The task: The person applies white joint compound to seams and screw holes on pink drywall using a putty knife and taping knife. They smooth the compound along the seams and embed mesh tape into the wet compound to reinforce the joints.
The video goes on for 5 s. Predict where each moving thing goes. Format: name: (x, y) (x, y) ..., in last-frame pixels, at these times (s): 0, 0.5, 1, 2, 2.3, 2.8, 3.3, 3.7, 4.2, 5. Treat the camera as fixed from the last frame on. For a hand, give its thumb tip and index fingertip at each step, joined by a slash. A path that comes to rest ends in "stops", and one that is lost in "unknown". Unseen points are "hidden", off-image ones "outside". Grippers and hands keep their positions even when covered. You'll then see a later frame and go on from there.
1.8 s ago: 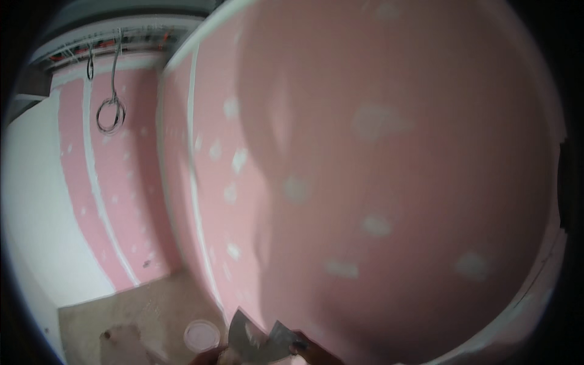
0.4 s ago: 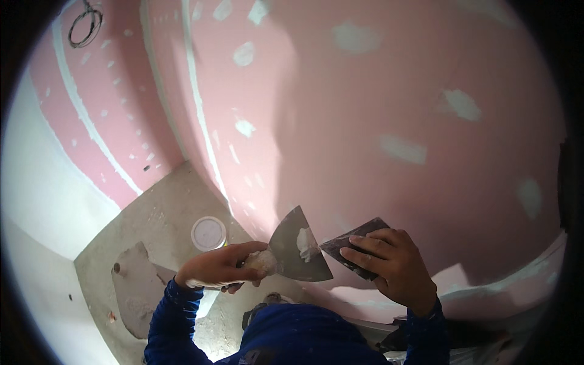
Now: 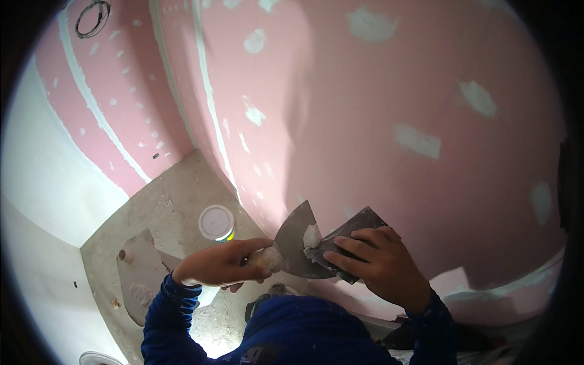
wide putty knife with yellow handle: (288, 248) (275, 236) (277, 238) (249, 208) (279, 215) hidden hidden hidden hidden hidden
dark rectangular taping blade: (351, 245) (354, 247) (343, 241) (377, 252) (417, 274) hidden hidden hidden hidden hidden
left hand: (269, 275)/(270, 246) (259, 263)/(267, 241) (256, 264)/(267, 242) (238, 241)/(243, 218) (259, 247)/(264, 230) (300, 227)/(309, 217) (316, 230)/(319, 224) (314, 227)/(313, 235) (310, 222)/(312, 226) (299, 214)/(309, 210)
right hand: (359, 261)/(332, 255) (365, 259)/(344, 255) (343, 260)/(338, 241) (379, 264)/(369, 242) (431, 274)/(435, 238) unknown

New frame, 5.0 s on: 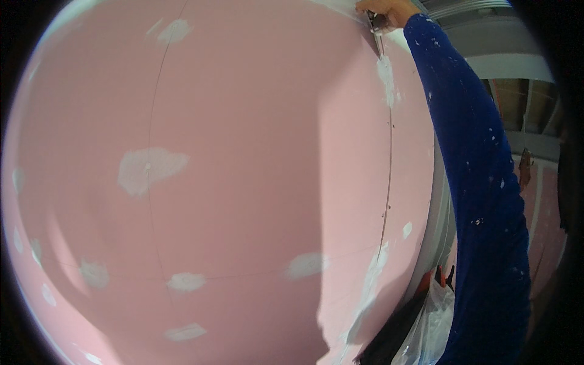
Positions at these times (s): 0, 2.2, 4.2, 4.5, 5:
dark rectangular taping blade: (376, 31) (401, 44) (435, 72) (429, 67) (411, 52)
right hand: (357, 14)/(356, 13) (389, 22)/(393, 24) (430, 50)/(428, 56) (422, 46)/(421, 49) (401, 29)/(404, 32)

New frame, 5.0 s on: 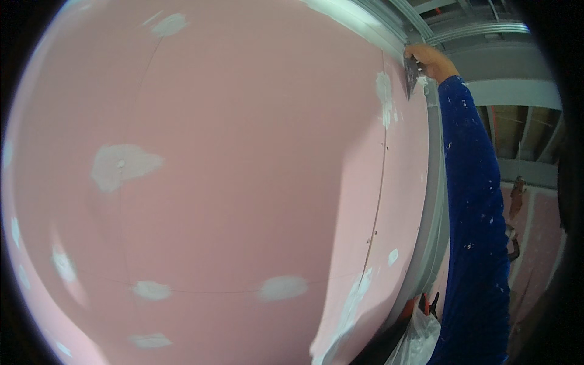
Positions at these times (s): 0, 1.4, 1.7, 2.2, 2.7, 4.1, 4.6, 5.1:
wide putty knife with yellow handle: hidden hidden hidden hidden hidden (238, 285) (316, 227) (334, 216)
dark rectangular taping blade: (411, 75) (317, 8) (284, 6) (402, 54) (418, 105) (395, 177) (408, 219) (437, 189)
right hand: (404, 51)/(406, 54) outside outside (403, 35)/(396, 34) (416, 83)/(420, 86) (410, 179)/(402, 165) (407, 238)/(395, 231) (436, 212)/(428, 189)

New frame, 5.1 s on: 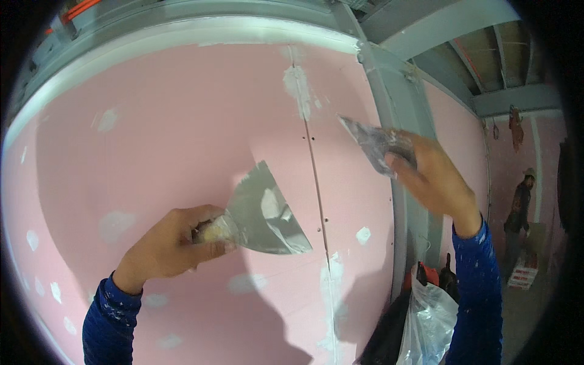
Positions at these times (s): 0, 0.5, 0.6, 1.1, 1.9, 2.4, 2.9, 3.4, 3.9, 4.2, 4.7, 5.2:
wide putty knife with yellow handle: (248, 219) (277, 204) (278, 198) (199, 116) (193, 117) (201, 120) stops
dark rectangular taping blade: (380, 146) (350, 178) (351, 178) (396, 90) (372, 68) (380, 63) (371, 62) (386, 68) (374, 69) (390, 68) (381, 75) (381, 72)
left hand: (237, 249)/(232, 225) (259, 231)/(254, 208) (260, 226)/(256, 202) (182, 134)/(182, 130) (177, 135)/(174, 136) (179, 132)/(175, 140) (178, 136)/(174, 132) (173, 137)/(167, 126) (178, 136)/(170, 132) (176, 136)/(167, 129) (178, 138)/(169, 140) (174, 136)/(171, 138)
right hand: (389, 176)/(367, 150) (371, 194)/(330, 197) (372, 194)/(331, 198) (397, 83)/(393, 81) (349, 56)/(355, 55) (369, 49)/(372, 52) (357, 44)/(361, 46) (374, 56)/(378, 56) (362, 58)/(366, 57) (378, 55)/(382, 58) (366, 60)/(369, 60) (365, 55)/(369, 58)

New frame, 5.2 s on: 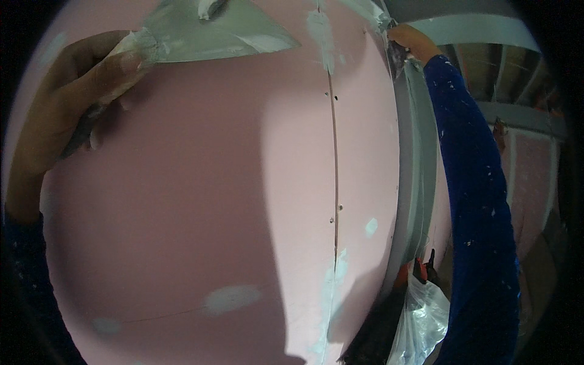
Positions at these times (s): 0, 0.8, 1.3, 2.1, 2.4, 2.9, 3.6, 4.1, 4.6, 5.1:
wide putty knife with yellow handle: (190, 35) (187, 39) (194, 45) (193, 55) (196, 50) hidden hidden (195, 56) (194, 53) (187, 52)
dark rectangular taping blade: (396, 53) (401, 43) (392, 41) (399, 38) (393, 38) (402, 35) (386, 30) (396, 36) (388, 35) (398, 41)
left hand: (141, 45)/(135, 66) (148, 48)/(139, 64) (149, 58)/(133, 64) (145, 72)/(128, 65) (133, 70)/(109, 59) unknown
right hand: (383, 32)/(385, 36) (392, 27)/(392, 29) (383, 26)/(383, 25) (390, 18)/(394, 21) (379, 17)/(384, 21) (394, 17)/(398, 20) (377, 8)/(382, 15) (388, 16)/(390, 17) (377, 16)/(380, 18) (391, 21)/(393, 26)

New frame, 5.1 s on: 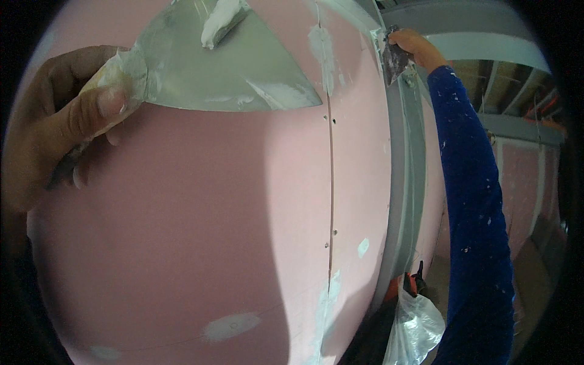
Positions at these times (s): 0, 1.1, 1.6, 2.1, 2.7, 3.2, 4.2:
wide putty knife with yellow handle: (184, 71) (192, 84) (180, 61) (52, 208) (59, 281) (62, 288) (47, 293)
dark rectangular taping blade: (394, 58) (383, 52) (366, 27) (392, 52) (380, 47) (334, 14) outside
left hand: (118, 94)/(107, 73) (151, 117)/(145, 94) (134, 100)/(139, 83) (36, 259)/(27, 207) (56, 324)/(46, 272) (67, 344)/(56, 291) (70, 352)/(41, 284)
right hand: (388, 39)/(390, 43) (375, 32)/(377, 35) (357, 5)/(359, 8) (386, 32)/(387, 34) (371, 28)/(373, 31) outside unknown

